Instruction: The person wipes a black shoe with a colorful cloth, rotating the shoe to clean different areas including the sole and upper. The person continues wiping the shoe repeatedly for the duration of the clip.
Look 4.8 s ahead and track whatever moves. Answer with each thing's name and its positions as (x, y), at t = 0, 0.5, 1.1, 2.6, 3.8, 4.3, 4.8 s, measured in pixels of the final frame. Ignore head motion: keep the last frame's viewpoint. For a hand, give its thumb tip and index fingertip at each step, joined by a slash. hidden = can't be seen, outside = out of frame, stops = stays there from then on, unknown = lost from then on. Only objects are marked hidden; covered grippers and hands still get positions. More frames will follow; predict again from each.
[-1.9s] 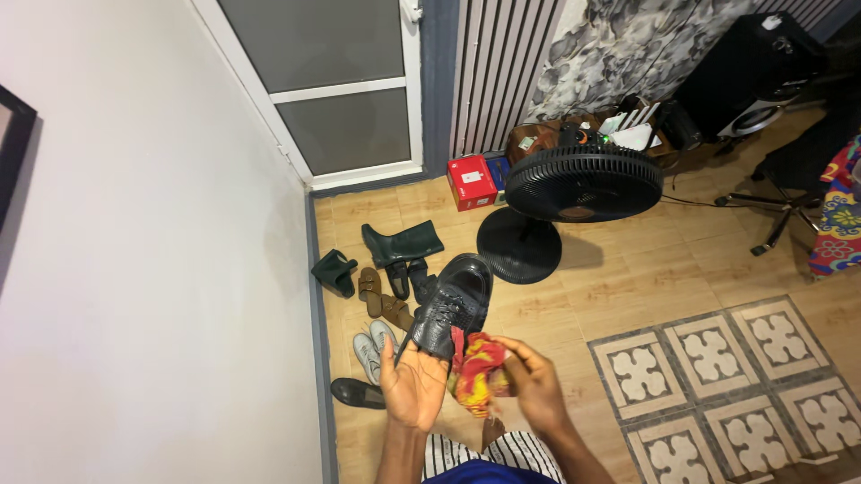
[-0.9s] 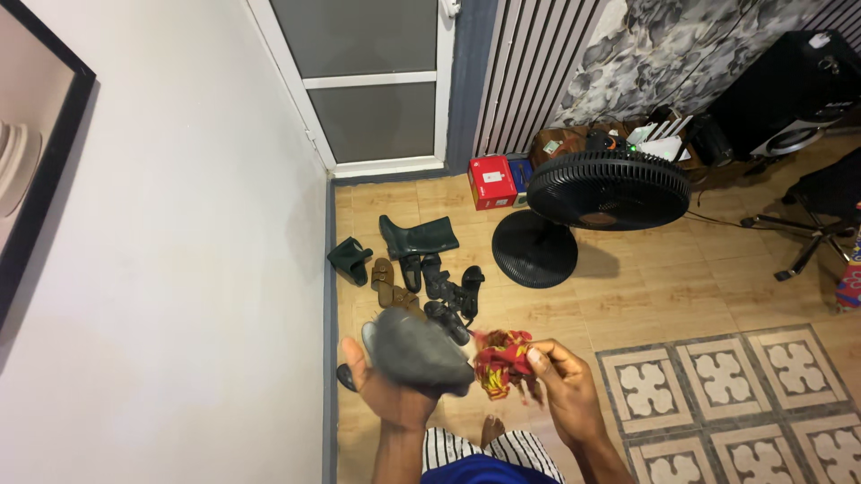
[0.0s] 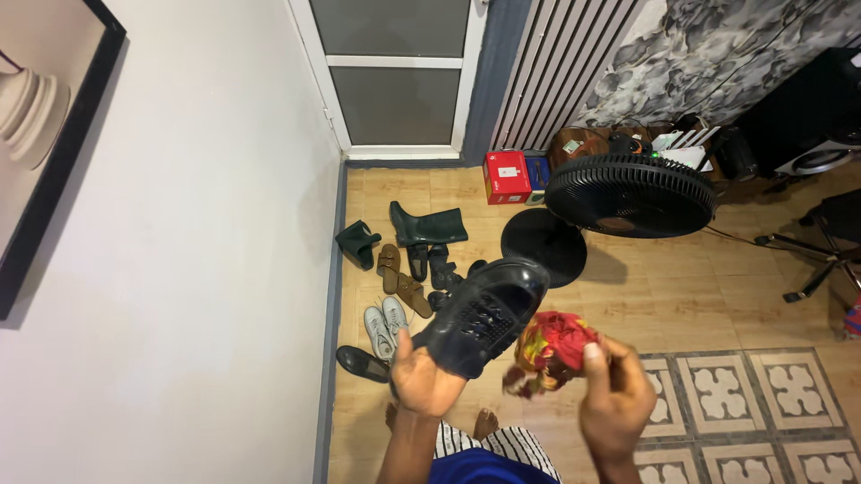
black lace-up shoe: (482, 315) (457, 311) (450, 313) (408, 324) (369, 353) (410, 346) (456, 340)
red and yellow cloth: (552, 350) (496, 313) (494, 296) (443, 336) (400, 374) (430, 376) (481, 370)
left hand: (401, 324)/(463, 301) (414, 325)/(482, 307) (433, 320)/(470, 296) (447, 327)/(453, 321) (408, 362)/(407, 346) (432, 348)/(444, 354) (477, 342)/(489, 347)
right hand: (592, 348)/(586, 337) (475, 373)/(477, 322) (470, 331)/(469, 296) (452, 337)/(456, 326) (404, 369)/(412, 364) (436, 365)/(443, 365) (507, 346)/(494, 353)

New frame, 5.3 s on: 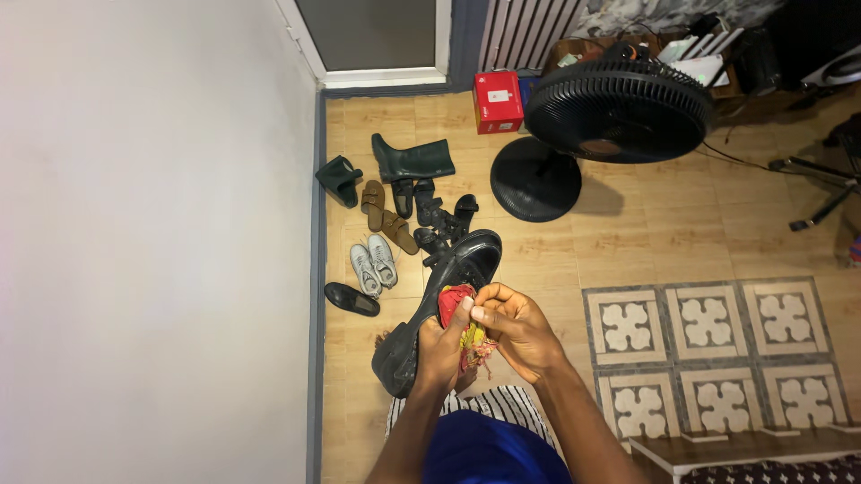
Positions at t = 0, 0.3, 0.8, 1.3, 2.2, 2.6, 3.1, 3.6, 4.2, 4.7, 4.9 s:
black lace-up shoe: (432, 300) (430, 300) (412, 294) (399, 263) (396, 233) (407, 237) (456, 235) (467, 231) (479, 228) (423, 256) (462, 218)
red and yellow cloth: (464, 323) (465, 322) (442, 314) (472, 245) (419, 244) (444, 225) (520, 234) (475, 230) (444, 230) (437, 234) (421, 236)
left hand: (465, 301)/(473, 298) (464, 304)/(467, 298) (439, 295)/(449, 291) (376, 261)/(405, 242) (359, 245)/(424, 242) (381, 239)/(440, 232) (413, 230)/(465, 225) (417, 241)/(452, 231) (402, 243)/(438, 226) (392, 241)/(441, 227) (385, 238)/(436, 223)
right hand: (478, 309)/(478, 305) (471, 311)/(474, 300) (445, 300)/(450, 297) (509, 232)/(511, 212) (393, 295)/(400, 253) (422, 264)/(424, 230) (539, 228)/(545, 213) (529, 243)/(550, 216) (441, 263)/(450, 226) (441, 259)/(449, 230) (426, 266)/(433, 230)

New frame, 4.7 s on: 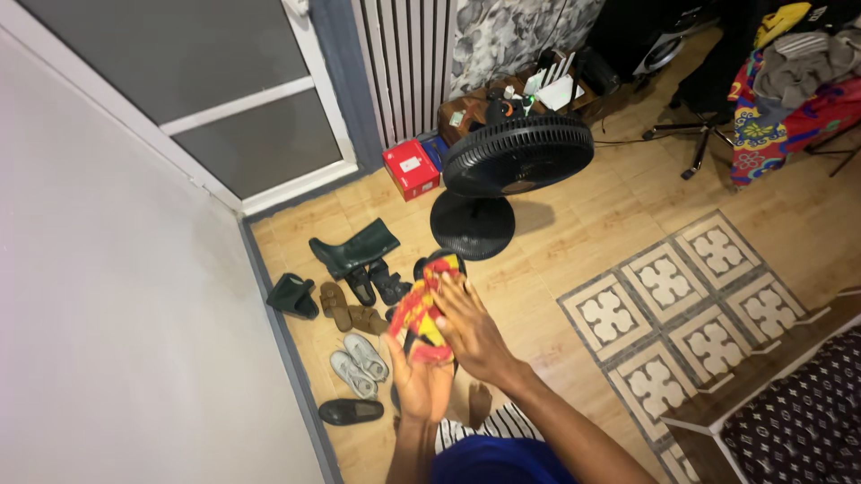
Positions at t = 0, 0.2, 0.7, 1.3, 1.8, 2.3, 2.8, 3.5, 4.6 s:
black lace-up shoe: (420, 336) (440, 286) (433, 288) (419, 300) (414, 315) (416, 319) (414, 317) (416, 308) (426, 312)
red and yellow cloth: (424, 311) (411, 320) (418, 302) (431, 329) (533, 290) (418, 308) (414, 312) (455, 318) (450, 286)
left hand: (385, 336)/(424, 302) (378, 335)/(418, 301) (379, 337)/(422, 301) (367, 338)/(418, 302) (377, 334)/(413, 300) (386, 335)/(420, 300) (381, 347)/(417, 308) (375, 329)/(432, 301) (398, 342)/(448, 315)
right hand: (438, 333)/(433, 302) (428, 346)/(419, 309) (432, 346)/(426, 308) (468, 351)/(458, 335) (563, 285)/(564, 263) (433, 349)/(434, 307) (422, 355)/(423, 310) (477, 316)/(477, 288) (461, 331)/(451, 315)

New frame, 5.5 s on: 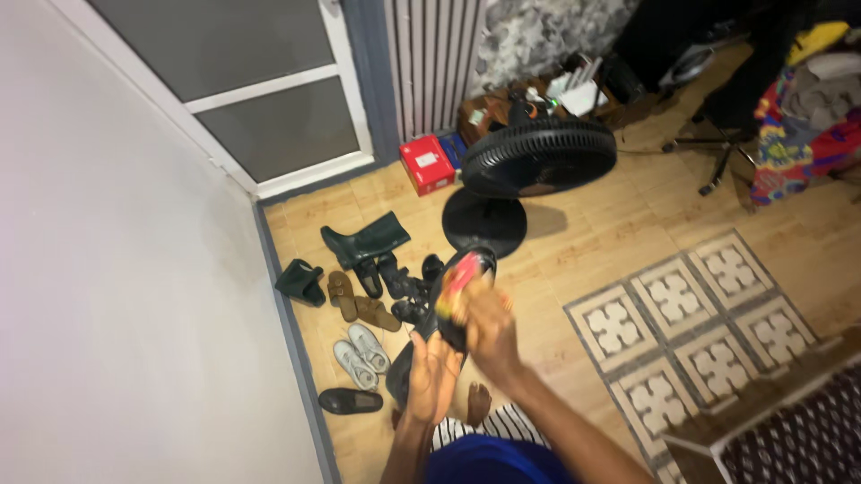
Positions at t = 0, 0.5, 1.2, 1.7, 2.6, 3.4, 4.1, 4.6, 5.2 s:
black lace-up shoe: (433, 317) (427, 311) (426, 323) (440, 322) (427, 331) (412, 309) (424, 335) (420, 330) (430, 327)
red and yellow cloth: (459, 285) (456, 304) (454, 294) (476, 271) (450, 274) (423, 325) (461, 266) (461, 267) (501, 277)
left hand: (407, 333)/(461, 310) (394, 337)/(441, 304) (394, 340)/(446, 310) (428, 340)/(464, 314) (435, 348)/(441, 329) (375, 341)/(427, 310) (433, 355)/(438, 333) (426, 361)/(433, 340) (406, 358)/(431, 321)
right hand: (473, 318)/(462, 299) (479, 323)/(462, 302) (454, 322)/(454, 312) (476, 280)/(477, 275) (462, 266)/(463, 263) (432, 332)/(432, 331) (466, 266)/(468, 263) (468, 264)/(466, 261) (510, 254)/(505, 251)

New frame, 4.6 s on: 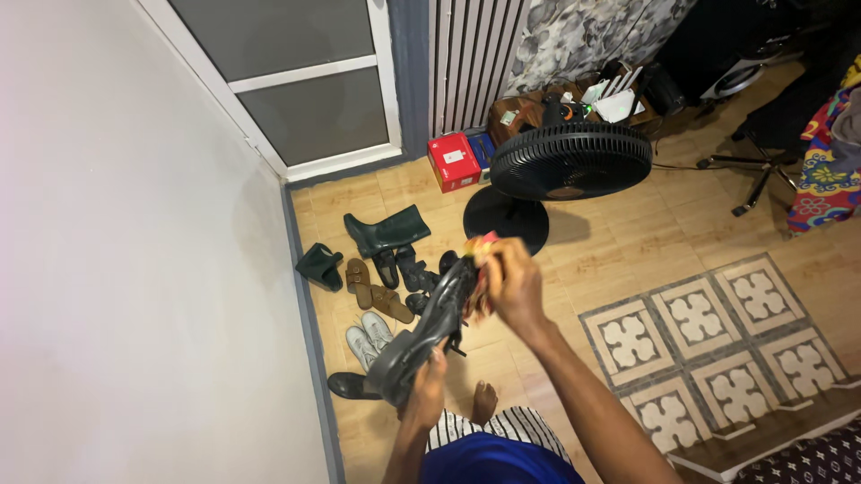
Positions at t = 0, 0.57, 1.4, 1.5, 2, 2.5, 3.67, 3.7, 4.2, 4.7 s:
black lace-up shoe: (432, 325) (445, 322) (433, 363) (432, 363) (420, 364) (428, 357) (431, 361) (431, 359) (430, 363) (453, 369)
red and yellow cloth: (482, 265) (521, 279) (503, 275) (475, 300) (459, 295) (522, 295) (503, 284) (503, 284) (526, 284) (543, 290)
left hand: (435, 356)/(444, 337) (419, 348)/(446, 316) (484, 403)/(472, 324) (485, 395)/(478, 332) (453, 379)/(448, 334) (461, 375)/(471, 379) (475, 384)/(457, 351) (471, 384)/(458, 353) (471, 374)/(471, 359) (499, 381)/(494, 340)
right hand: (489, 263)/(488, 260) (532, 257)/(528, 253) (507, 298)/(504, 280) (490, 302)/(486, 288) (471, 296)/(466, 286) (537, 265)/(535, 246) (514, 266)/(511, 258) (520, 263)/(517, 256) (561, 283)/(578, 259) (540, 305)/(544, 286)

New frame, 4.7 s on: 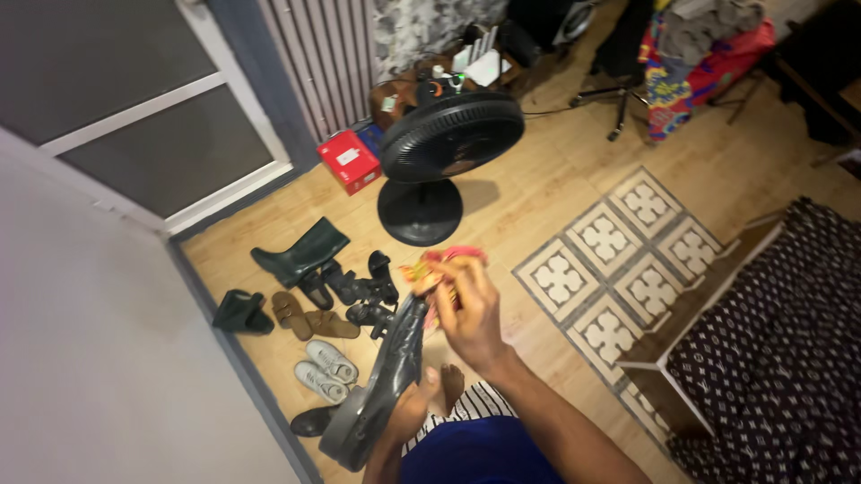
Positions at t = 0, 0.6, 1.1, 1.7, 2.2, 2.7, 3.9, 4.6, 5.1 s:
black lace-up shoe: (386, 374) (426, 362) (396, 369) (395, 332) (362, 326) (349, 344) (285, 352) (249, 404) (254, 417)
red and yellow cloth: (436, 272) (507, 281) (464, 274) (423, 247) (364, 291) (357, 304) (352, 332) (254, 339) (257, 352)
left hand: (433, 367)/(418, 329) (476, 366)/(461, 319) (412, 329)/(453, 314) (375, 316)/(417, 288) (328, 340)/(382, 293) (292, 379)/(328, 306) (212, 416)/(256, 343) (172, 443)/(241, 364) (182, 452)/(244, 368)
right hand: (437, 287)/(434, 268) (501, 290)/(513, 277) (467, 309)/(464, 277) (424, 292)/(414, 273) (394, 344)/(376, 318) (385, 312)/(365, 286) (347, 298)/(341, 285) (264, 354)/(231, 326) (263, 332)/(248, 299)

